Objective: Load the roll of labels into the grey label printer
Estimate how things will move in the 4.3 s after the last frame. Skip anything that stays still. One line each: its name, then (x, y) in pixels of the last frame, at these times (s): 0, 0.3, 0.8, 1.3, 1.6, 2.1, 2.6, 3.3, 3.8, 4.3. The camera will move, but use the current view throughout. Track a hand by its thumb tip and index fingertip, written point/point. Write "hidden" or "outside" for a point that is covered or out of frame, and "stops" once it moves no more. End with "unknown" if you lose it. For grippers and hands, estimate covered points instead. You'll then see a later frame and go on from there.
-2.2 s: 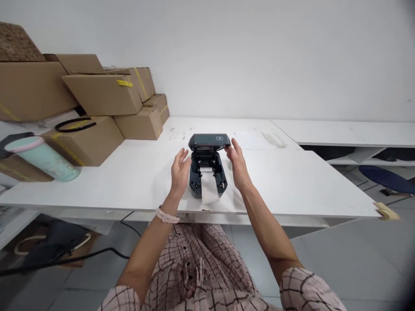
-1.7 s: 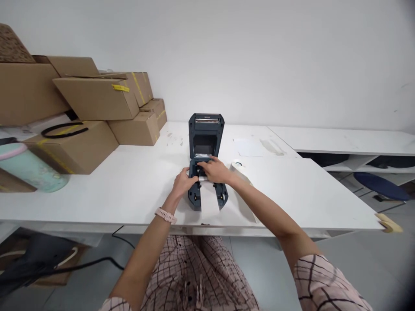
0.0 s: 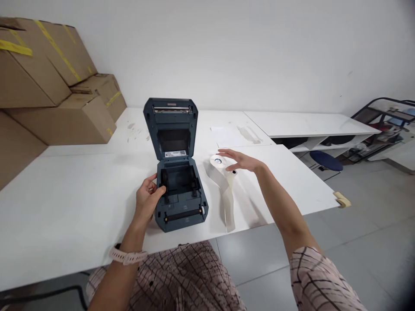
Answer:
grey label printer: (176, 168) (178, 168) (178, 157) (179, 163) (178, 164) (176, 165) (177, 169) (180, 167) (181, 187) (181, 184)
large white label roll: (217, 165) (216, 162) (176, 176) (177, 183) stops
left hand: (167, 185)/(159, 174) (165, 186)/(160, 174) (163, 187)/(161, 174) (164, 188)/(160, 173) (164, 188)/(161, 173) (165, 191)/(162, 176) (180, 241)/(180, 221) (163, 248)/(173, 229) (169, 201)/(160, 184) (169, 215)/(158, 199)
right hand: (228, 171)/(219, 153) (215, 164)/(211, 153) (177, 189)/(170, 171) (172, 195)/(166, 178) (173, 229)/(171, 201) (170, 236)/(171, 205) (187, 258)/(179, 237) (203, 122)/(188, 116) (197, 199)/(203, 176) (197, 201)/(202, 180)

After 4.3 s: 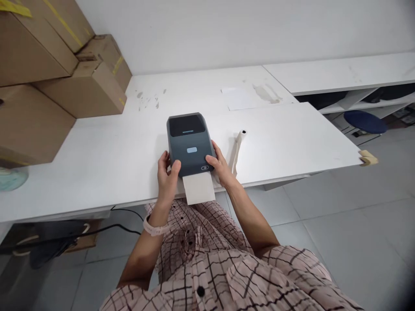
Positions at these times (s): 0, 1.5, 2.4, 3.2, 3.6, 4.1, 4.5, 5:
grey label printer: (190, 145) (191, 148) (188, 125) (192, 128) (190, 132) (190, 130) (191, 127) (191, 127)
large white label roll: (188, 141) (188, 141) (188, 141) (201, 129) (220, 125) stops
small white paper roll: (242, 136) (242, 136) (242, 136) (242, 136) (242, 136) (239, 134) (190, 141) (187, 145)
left hand: (181, 165)/(171, 156) (170, 170)/(166, 151) (179, 146)/(170, 126) stops
right hand: (205, 155)/(210, 140) (215, 163)/(215, 144) (180, 83)/(185, 34) (202, 139)/(178, 105) (219, 130)/(214, 106) (239, 137)/(233, 133) (188, 144)/(182, 141) (194, 166)/(184, 163)

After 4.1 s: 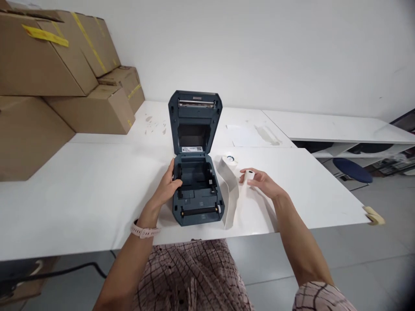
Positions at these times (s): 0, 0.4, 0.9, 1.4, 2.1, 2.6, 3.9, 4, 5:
grey label printer: (195, 162) (196, 159) (196, 159) (196, 159) (196, 166) (198, 185) (200, 180) (197, 182) (196, 158)
small white paper roll: (248, 176) (197, 177) (193, 182) (195, 181) (195, 181) hidden hidden hidden (194, 179)
left hand: (182, 181)/(176, 157) (182, 182)/(176, 157) (184, 181)/(176, 157) (189, 179)/(177, 157) (167, 192)/(161, 176) (192, 197)/(180, 176) (181, 221)/(170, 204) (190, 216)/(171, 192) (184, 182)/(176, 155)
right hand: (249, 181)/(241, 173) (195, 182)/(188, 176) (201, 211)/(188, 205) (200, 231)/(189, 213) (231, 115)/(215, 103) (215, 198)/(222, 175) (196, 209)/(190, 187) (198, 211)/(192, 191) (195, 169)/(191, 171)

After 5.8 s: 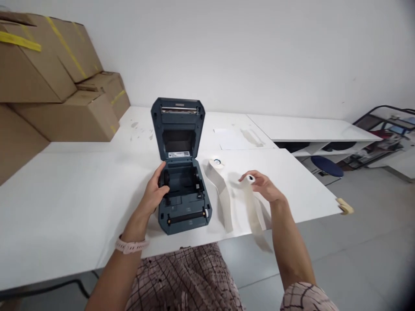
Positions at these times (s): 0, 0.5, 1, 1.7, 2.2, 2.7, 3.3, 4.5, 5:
grey label printer: (180, 168) (180, 166) (183, 167) (184, 163) (183, 164) (183, 163) (180, 169) (185, 189) (186, 189)
large white label roll: (216, 166) (216, 166) (218, 159) (181, 181) stops
small white paper roll: (248, 181) (239, 185) stops
left hand: (169, 187)/(166, 162) (169, 187)/(165, 160) (171, 187)/(164, 161) (170, 188)/(164, 161) (170, 189)/(166, 162) (168, 179)/(165, 162) (152, 168)/(160, 163) (157, 226)/(151, 222) (192, 246)/(182, 266)
right hand: (249, 188)/(245, 177) (239, 172)/(234, 153) (211, 155)/(204, 149) (175, 200)/(169, 182) (181, 237)/(171, 208) (183, 254)/(171, 216) (214, 113)/(192, 116) (204, 196)/(205, 175) (203, 197)/(208, 175)

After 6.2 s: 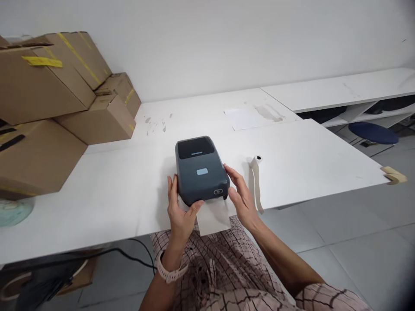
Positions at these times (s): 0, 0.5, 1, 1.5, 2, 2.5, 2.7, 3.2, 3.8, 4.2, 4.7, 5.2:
grey label printer: (200, 169) (196, 152) (197, 146) (198, 152) (194, 152) (195, 150) stops
large white label roll: (197, 164) (197, 164) (196, 164) (209, 153) (233, 145) (228, 146) stops
small white paper roll: (256, 162) (256, 162) (256, 162) (256, 162) (256, 162) (254, 163) (234, 155) (197, 172) stops
left hand: (201, 198)/(174, 176) (180, 156)/(175, 151) (185, 172)/(177, 151) (185, 172)/(177, 151) (184, 172)/(178, 151) (184, 172)/(177, 151) (185, 172)/(178, 151) (185, 172)/(177, 151) (189, 171)/(177, 150) (190, 171)/(177, 150) (190, 171)/(178, 149) (189, 165)/(178, 150)
right hand: (228, 187)/(226, 166) (198, 101)/(205, 83) (187, 156)/(178, 139) (214, 169)/(190, 136) (235, 148)/(231, 131) (253, 167)/(249, 165) (235, 162)/(219, 153) (194, 176)/(179, 165) (200, 202)/(187, 195) (200, 201)/(182, 194) (200, 202)/(187, 202) (200, 203)/(188, 205)

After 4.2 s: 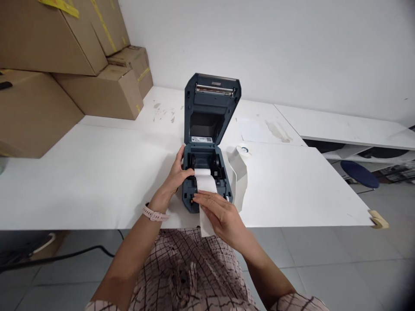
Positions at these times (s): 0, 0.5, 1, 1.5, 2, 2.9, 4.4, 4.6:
grey label printer: (206, 149) (206, 148) (206, 148) (204, 149) (207, 170) (200, 174) (205, 153) (205, 151)
left hand: (195, 170)/(185, 145) (195, 170)/(186, 144) (196, 165)/(186, 145) (172, 152)/(178, 151) (172, 151)/(177, 148) (190, 215)/(185, 208) (196, 162)/(183, 139) (197, 167)/(185, 145)
right hand: (203, 207)/(188, 197) (204, 207)/(190, 205) (203, 208)/(190, 208) (250, 61)/(244, 59) (233, 169)/(222, 164) (226, 189)/(229, 168) (261, 119)/(258, 95) (241, 110)/(247, 83)

